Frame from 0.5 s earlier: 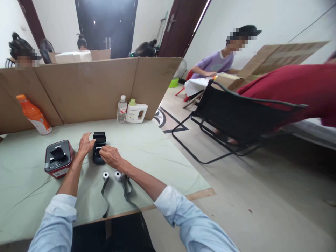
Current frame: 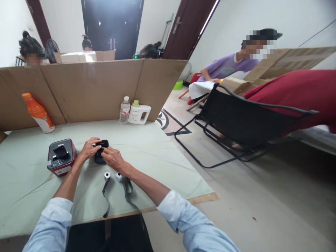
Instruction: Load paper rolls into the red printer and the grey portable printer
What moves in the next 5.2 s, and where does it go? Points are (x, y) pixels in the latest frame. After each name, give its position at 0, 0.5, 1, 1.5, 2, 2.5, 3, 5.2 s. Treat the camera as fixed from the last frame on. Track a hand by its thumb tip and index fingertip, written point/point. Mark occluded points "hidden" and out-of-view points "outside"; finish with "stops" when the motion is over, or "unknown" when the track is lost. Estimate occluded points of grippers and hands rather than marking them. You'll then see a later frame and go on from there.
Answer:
grey portable printer: (101, 153) (102, 153) (102, 153) (103, 152) (124, 147) (127, 150) stops
red printer with black top: (62, 157) (62, 157) (62, 157) (62, 157) (62, 157) (62, 157) (62, 157) (75, 157)
white paper roll: (119, 176) (119, 176) (119, 176) (119, 176) (119, 176) (119, 176) (120, 174) (110, 182)
dark-topped paper roll with grey tail: (130, 176) (130, 176) (130, 176) (130, 176) (130, 176) (130, 176) (133, 174) (115, 184)
left hand: (100, 146)/(102, 142) (98, 153)/(100, 147) (97, 154)/(100, 148) (97, 156)/(100, 147) (118, 152)/(121, 142) (114, 162)/(119, 155) (115, 176)/(122, 172) (74, 163)/(69, 153)
right hand: (103, 155)/(103, 158) (111, 153)/(105, 147) (114, 155)/(106, 148) (112, 156)/(105, 151) (133, 153)/(126, 144) (138, 163)/(134, 157) (132, 180)/(126, 172) (87, 167)/(78, 157)

